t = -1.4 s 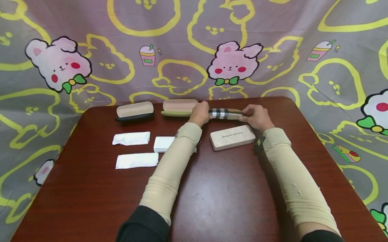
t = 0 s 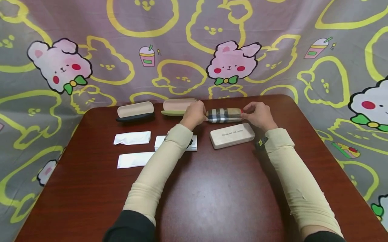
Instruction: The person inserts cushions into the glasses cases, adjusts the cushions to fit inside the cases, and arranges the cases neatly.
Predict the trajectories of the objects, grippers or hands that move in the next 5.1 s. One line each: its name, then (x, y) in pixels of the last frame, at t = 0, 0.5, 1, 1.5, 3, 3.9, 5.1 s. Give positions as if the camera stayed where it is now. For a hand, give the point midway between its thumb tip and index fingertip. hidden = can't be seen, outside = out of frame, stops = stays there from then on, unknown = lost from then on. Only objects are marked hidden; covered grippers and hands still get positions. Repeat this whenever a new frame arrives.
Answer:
white folded tissue cushion: (138, 160) (138, 160) (138, 160) (138, 160) (140, 159) (138, 159) (147, 139)
left hand: (207, 117) (195, 121) (176, 129) (158, 138) (126, 155) (122, 158) (129, 139)
right hand: (243, 113) (233, 117) (215, 124) (191, 130) (159, 154) (156, 156) (161, 132)

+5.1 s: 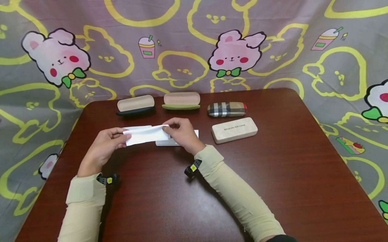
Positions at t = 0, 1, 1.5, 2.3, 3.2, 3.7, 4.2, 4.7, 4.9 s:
white folded tissue cushion: (146, 135) (168, 116) (173, 111) (178, 105) (180, 108) (180, 111) stops
left hand: (129, 134) (150, 117) (156, 111) (163, 103) (165, 105) (166, 109) stops
right hand: (162, 127) (183, 109) (189, 105) (193, 100) (194, 105) (192, 106) (195, 110) stops

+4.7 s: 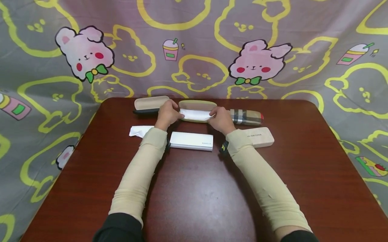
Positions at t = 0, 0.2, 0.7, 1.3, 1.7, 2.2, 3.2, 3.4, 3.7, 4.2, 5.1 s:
white crumpled tissue cushion: (139, 131) (139, 131) (139, 131) (139, 131) (139, 131) (139, 131) (139, 131) (139, 131) (139, 131) (148, 132) (147, 132)
left hand: (180, 112) (181, 111) (183, 113) (182, 113) (182, 113) (183, 114) (170, 117) (161, 119) (148, 123) (132, 128) (134, 129)
right hand: (210, 118) (212, 117) (213, 111) (212, 110) (212, 110) (211, 114) (203, 115) (198, 117) (187, 119) (175, 125) (161, 131)

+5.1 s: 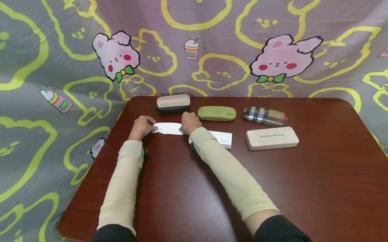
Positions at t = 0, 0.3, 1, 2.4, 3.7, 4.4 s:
white crumpled tissue cushion: (168, 128) (169, 126) (169, 118) (169, 112) stops
left hand: (156, 126) (157, 123) (154, 115) (156, 110) (156, 111) (157, 106)
right hand: (181, 128) (185, 125) (185, 116) (184, 109) stops

